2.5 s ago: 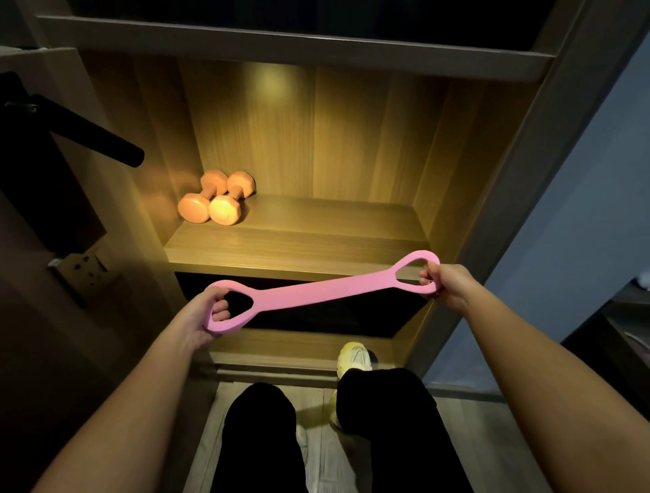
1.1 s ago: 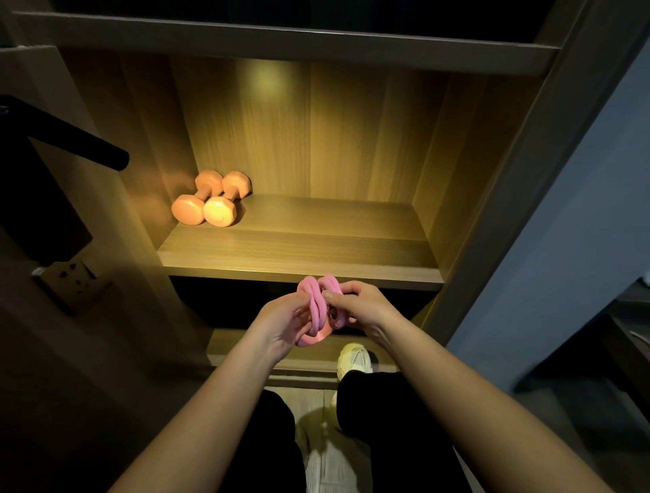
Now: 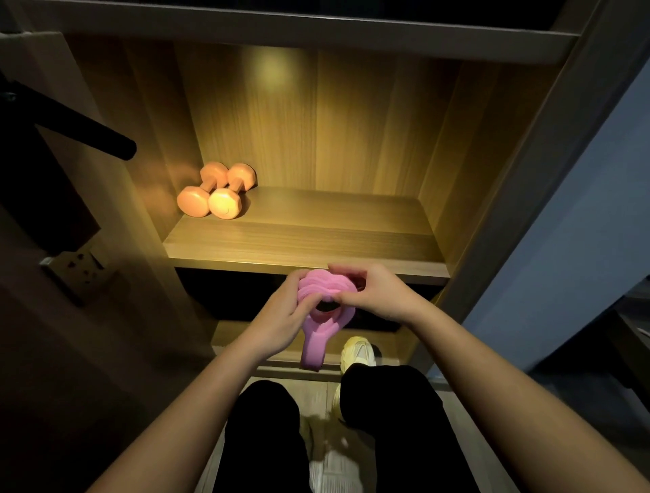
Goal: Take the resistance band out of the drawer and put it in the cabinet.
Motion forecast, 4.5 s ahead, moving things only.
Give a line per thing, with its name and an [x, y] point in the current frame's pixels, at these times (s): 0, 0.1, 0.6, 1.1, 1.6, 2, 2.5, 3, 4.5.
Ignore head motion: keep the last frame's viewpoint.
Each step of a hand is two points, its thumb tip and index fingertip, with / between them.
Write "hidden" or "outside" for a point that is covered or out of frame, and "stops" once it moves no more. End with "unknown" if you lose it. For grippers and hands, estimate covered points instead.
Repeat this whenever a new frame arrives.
pink resistance band with heart-shaped handles: [323, 317] [322, 315] [321, 309] [318, 318] [320, 314] [315, 319] [317, 319] [313, 316] [292, 188]
left hand: [322, 293]/[317, 271] [316, 279]/[308, 268] [316, 280]/[309, 253] [307, 280]/[314, 256] [312, 288]/[309, 276] [304, 285]/[303, 277] [314, 286]/[310, 277] [311, 289]/[308, 280] [286, 232]/[275, 228]
right hand: [333, 297]/[327, 267] [332, 284]/[332, 262] [334, 273]/[333, 263] [322, 289]/[323, 272] [338, 287]/[338, 280] [332, 291]/[336, 282] [332, 293]/[331, 270] [324, 290]/[332, 274] [312, 160]/[310, 163]

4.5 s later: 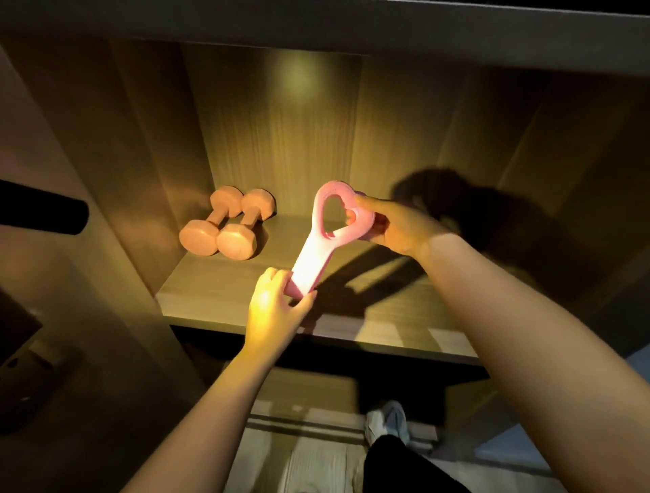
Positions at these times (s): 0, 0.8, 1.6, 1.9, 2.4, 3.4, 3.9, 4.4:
pink resistance band with heart-shaped handles: [323, 240] [283, 227] [280, 232] [279, 231] [280, 229] [280, 229] [280, 229] hidden
left hand: [312, 296]/[298, 290] [273, 255]/[266, 243] [273, 251]/[263, 243] [272, 249]/[262, 243] [274, 254]/[254, 217] [535, 340]/[506, 297] outside outside
right hand: [352, 203]/[347, 204] [296, 207]/[300, 211] [300, 221]/[303, 220] [301, 221]/[304, 219] [331, 246]/[333, 222] [583, 359]/[581, 319] outside outside

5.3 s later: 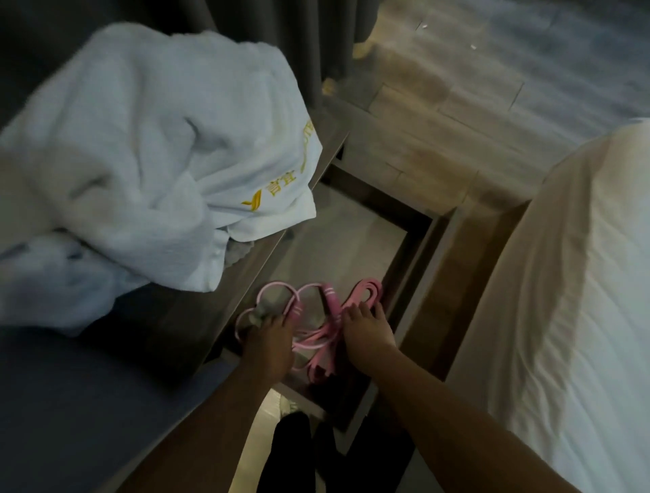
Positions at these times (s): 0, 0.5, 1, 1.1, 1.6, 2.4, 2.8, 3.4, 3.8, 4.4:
folded pink flat resistance band with label sleeve: [340, 327] [343, 331] [342, 317] [361, 316] [441, 346] [411, 329] [353, 296] [310, 272] [300, 265] [339, 288]
pink figure-eight resistance tube with foam handles: [295, 315] [293, 319] [273, 321] [275, 315] [312, 279] [282, 324] [239, 326] [213, 291] [189, 300] [184, 341]
wooden nightstand drawer with black handle: [340, 285] [340, 285] [340, 285] [340, 285] [340, 285] [337, 278] [308, 259] [292, 247] [283, 244] [285, 251]
left hand: [292, 348]/[295, 306] [295, 337]/[309, 299] [285, 331]/[290, 293] [286, 334]/[294, 290] [337, 296]/[328, 234] [301, 344]/[295, 286] [259, 344]/[250, 287] [229, 314]/[230, 257] [203, 310]/[198, 271] [209, 364]/[192, 305]
right hand: [348, 342]/[344, 306] [349, 327]/[335, 296] [355, 323]/[346, 293] [373, 328]/[373, 300] [441, 377]/[457, 360] [405, 313]/[385, 331] [349, 283]/[330, 307] [300, 259]/[290, 280] [287, 251]/[276, 274] [337, 276]/[328, 298]

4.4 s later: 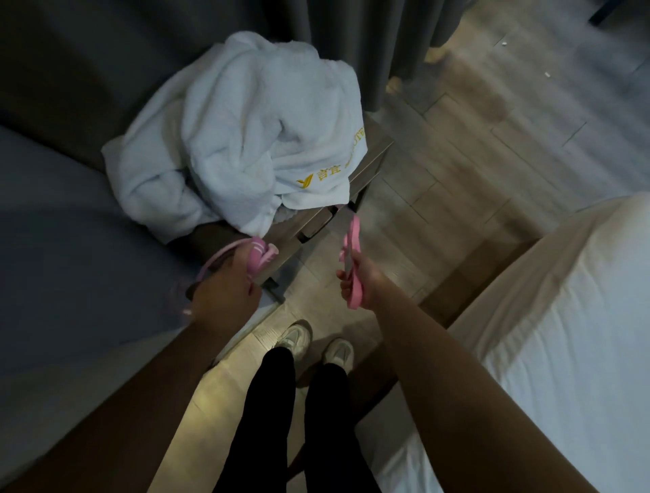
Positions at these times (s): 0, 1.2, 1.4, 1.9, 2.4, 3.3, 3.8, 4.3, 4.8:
folded pink flat resistance band with label sleeve: [352, 261] outside outside outside outside outside outside outside outside
pink figure-eight resistance tube with foam handles: [242, 264] outside outside outside outside outside outside outside outside
left hand: [254, 283]/[252, 243] outside outside outside outside outside outside outside outside
right hand: [353, 252]/[342, 267] outside outside outside outside outside outside outside outside

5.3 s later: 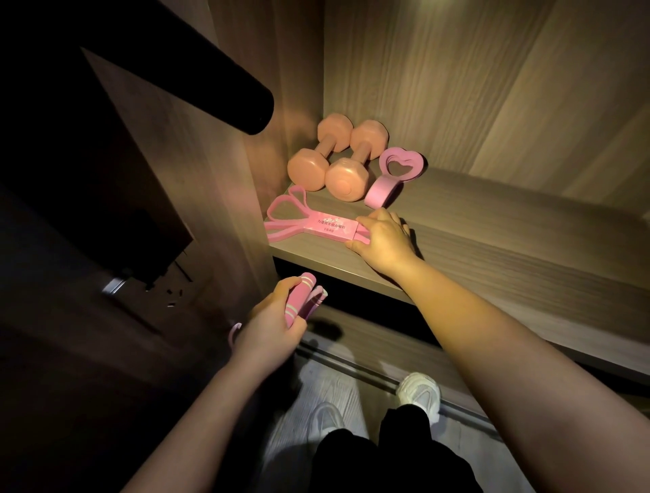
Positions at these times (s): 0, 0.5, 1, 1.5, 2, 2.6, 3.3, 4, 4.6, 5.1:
folded pink flat resistance band with label sleeve: [331, 226] [344, 236] stops
pink figure-eight resistance tube with foam handles: [296, 304] [323, 317] [453, 419] [459, 413] [437, 450] [414, 440] [451, 382] [457, 404] [463, 446] [471, 438]
left hand: [298, 316]/[300, 276] [327, 333]/[329, 286] [461, 450]/[463, 378] [460, 452]/[462, 390] [384, 409]/[375, 367] [324, 402]/[320, 385] [297, 345]/[292, 352] [354, 363]/[345, 361] [462, 429]/[455, 411] [417, 397]/[420, 395]
right hand: [346, 240]/[352, 222] [399, 288]/[413, 258] [465, 378]/[467, 403] [492, 404]/[462, 409] [506, 402]/[490, 376] [533, 414]/[521, 412] [604, 392]/[622, 408] [587, 395]/[606, 412] [466, 420]/[461, 413] [483, 419]/[489, 410]

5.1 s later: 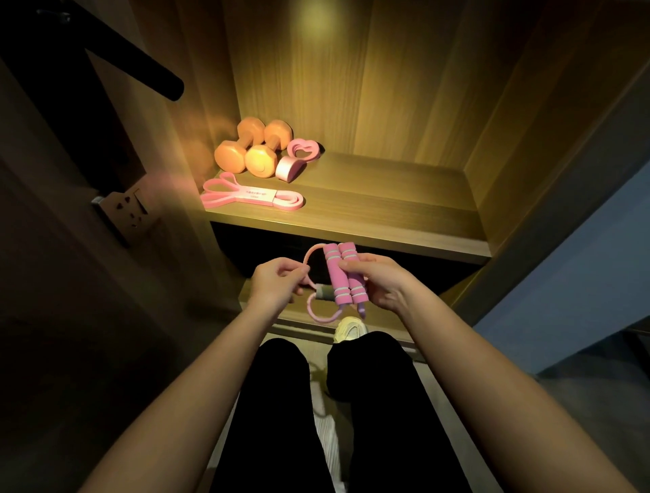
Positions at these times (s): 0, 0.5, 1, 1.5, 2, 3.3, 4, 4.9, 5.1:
pink figure-eight resistance tube with foam handles: [334, 284] [342, 247] [327, 252] [290, 212] [268, 190] [244, 175] stops
left hand: [301, 268]/[304, 269] [317, 276]/[315, 258] [291, 255]/[295, 245] [255, 211]/[256, 205] [241, 183]/[237, 183] [240, 190]/[239, 183] [267, 199]/[261, 185] [356, 208]/[339, 183] [402, 158]/[382, 138]
right hand: [337, 268]/[341, 265] [371, 223]/[359, 228] [354, 240]/[352, 246] [315, 212]/[318, 212] [286, 190]/[293, 192] [262, 197]/[266, 173] [321, 211]/[327, 188] [399, 226]/[414, 201] [449, 177]/[468, 155]

